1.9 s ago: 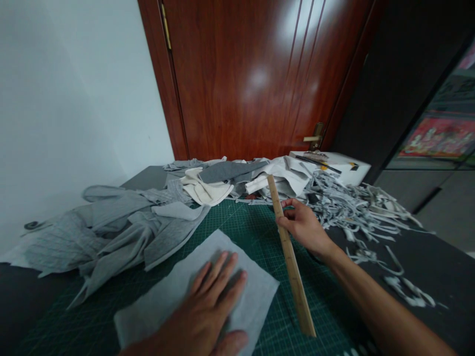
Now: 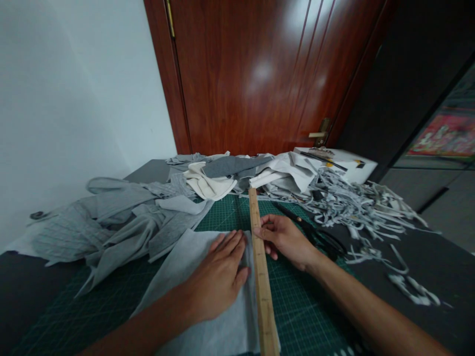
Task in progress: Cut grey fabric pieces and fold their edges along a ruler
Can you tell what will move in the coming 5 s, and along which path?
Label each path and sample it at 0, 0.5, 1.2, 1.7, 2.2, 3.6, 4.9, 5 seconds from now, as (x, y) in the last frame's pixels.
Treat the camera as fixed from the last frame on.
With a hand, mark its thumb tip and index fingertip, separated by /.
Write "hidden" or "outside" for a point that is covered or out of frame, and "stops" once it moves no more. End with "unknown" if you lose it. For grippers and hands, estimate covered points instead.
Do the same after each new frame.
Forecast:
wooden ruler: (260, 262) (254, 268) (254, 268) (254, 268) (254, 268) (254, 268) (248, 267) (247, 267)
light grey fabric square: (209, 292) (209, 291) (211, 305) (210, 306) (208, 306) (203, 300) stops
crumpled heap of grey fabric: (122, 225) (122, 225) (118, 218) (113, 223) stops
left hand: (246, 268)/(249, 239) (250, 270)/(248, 238) (173, 231)/(185, 222) (183, 262)/(179, 257) (183, 255)/(181, 251) (226, 252)/(236, 239) (238, 281)/(246, 229) (239, 282)/(247, 229)
right hand: (248, 230)/(257, 231) (257, 231)/(254, 232) (255, 245)/(250, 235) (254, 245)/(247, 239) (256, 246)/(251, 248) (256, 249)/(250, 245) (247, 246)/(241, 249) (245, 245)/(243, 248)

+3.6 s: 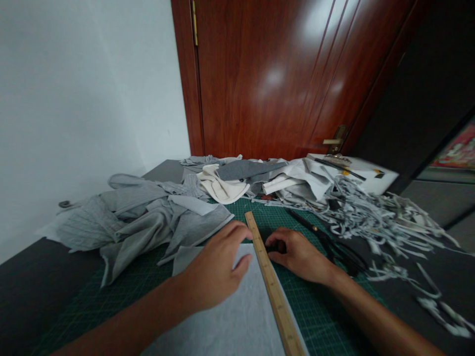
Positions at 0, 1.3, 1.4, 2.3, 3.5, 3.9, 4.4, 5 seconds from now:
wooden ruler: (268, 274) (264, 273) (264, 273) (264, 275) (253, 274) stops
left hand: (245, 255)/(255, 243) (254, 287)/(263, 233) (254, 288)/(264, 234) (253, 288)/(262, 236) (248, 290)/(257, 242) (250, 293)/(275, 273) (267, 282)/(271, 295) (265, 285)/(281, 283)
right hand: (272, 255)/(265, 250) (262, 251)/(257, 253) (261, 250)/(260, 253) (264, 258)/(270, 255) (260, 249)/(270, 248) (267, 276)/(267, 252) (266, 264)/(259, 244) (263, 244)/(262, 245)

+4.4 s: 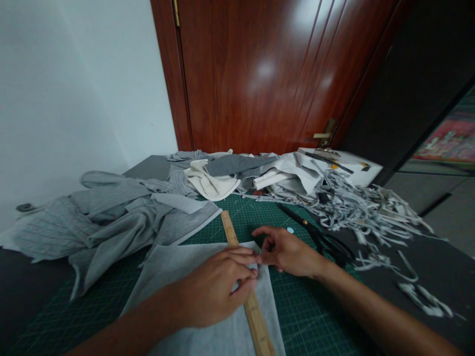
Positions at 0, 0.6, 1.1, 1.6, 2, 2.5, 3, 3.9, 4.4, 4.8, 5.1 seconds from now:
wooden ruler: (243, 274) (242, 272) (242, 271) (241, 272) (242, 274) (243, 276) (244, 283) (244, 283) (238, 282) stops
left hand: (257, 282)/(261, 295) (255, 284)/(271, 281) (255, 284)/(272, 282) (250, 285)/(266, 282) (253, 285)/(266, 276) (254, 284)/(266, 254) (250, 290)/(266, 259) (255, 288)/(265, 254) (249, 297)/(263, 257) stops
right hand: (256, 263)/(250, 241) (253, 241)/(252, 243) (252, 242)/(254, 244) (256, 242)/(259, 247) (258, 243)/(260, 245) (271, 279)/(268, 271) (257, 316)/(254, 280) (287, 349)/(272, 322) (283, 354)/(259, 297) (273, 335)/(256, 329) (268, 313)/(252, 280)

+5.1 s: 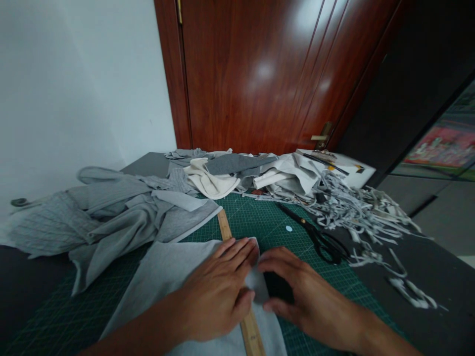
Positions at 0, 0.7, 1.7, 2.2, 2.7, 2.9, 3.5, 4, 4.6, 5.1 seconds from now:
wooden ruler: (238, 276) (238, 274) (246, 270) (246, 267) (249, 267) (251, 268) (255, 272) (256, 273) (254, 270) (254, 269)
left hand: (250, 294)/(262, 254) (249, 299)/(255, 253) (265, 353)/(258, 247) (254, 339)/(254, 250) (257, 341)/(258, 253) (257, 335)/(260, 254) (281, 348)/(268, 250) (284, 348)/(266, 250) (281, 348)/(258, 249) outside/(257, 250)
right hand: (270, 305)/(254, 275) (273, 352)/(251, 250) (275, 351)/(252, 243) (280, 342)/(255, 248) (281, 338)/(255, 246) (280, 341)/(256, 246) (284, 348)/(256, 243) (288, 353)/(257, 245) outside/(258, 246) outside/(258, 246)

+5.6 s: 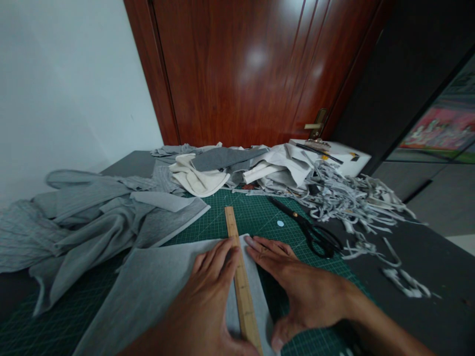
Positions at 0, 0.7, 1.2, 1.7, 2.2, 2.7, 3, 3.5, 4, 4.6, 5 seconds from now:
right hand: outside/(247, 247) outside/(247, 247) outside/(247, 247) outside/(245, 247) outside/(246, 247) outside/(247, 246) outside/(245, 246) outside/(245, 247) outside/(246, 247) (276, 239)/(265, 220) (280, 224)/(277, 224)

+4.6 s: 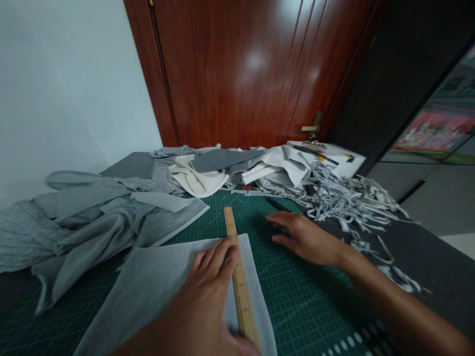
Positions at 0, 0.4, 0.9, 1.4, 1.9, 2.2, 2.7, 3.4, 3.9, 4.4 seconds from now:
small pale blue tailor's chalk: (277, 223) (277, 223) (256, 227) (239, 237) (237, 237) (240, 233) (237, 240) (236, 239) (240, 233) (237, 246)
left hand: outside/(246, 250) outside/(248, 248) (254, 344)/(250, 248) (246, 307)/(246, 245) (242, 294)/(244, 245) (243, 301)/(245, 245) (241, 301)/(242, 248) (243, 330)/(244, 247) (249, 344)/(243, 248) outside/(241, 250)
right hand: (274, 237)/(263, 219) (278, 223)/(275, 224) (256, 228)/(255, 230) (244, 238)/(240, 236) (245, 236)/(240, 237) (246, 234)/(244, 235) (244, 240)/(241, 242) (244, 237)/(240, 239) (247, 232)/(245, 233) (245, 247)/(242, 249)

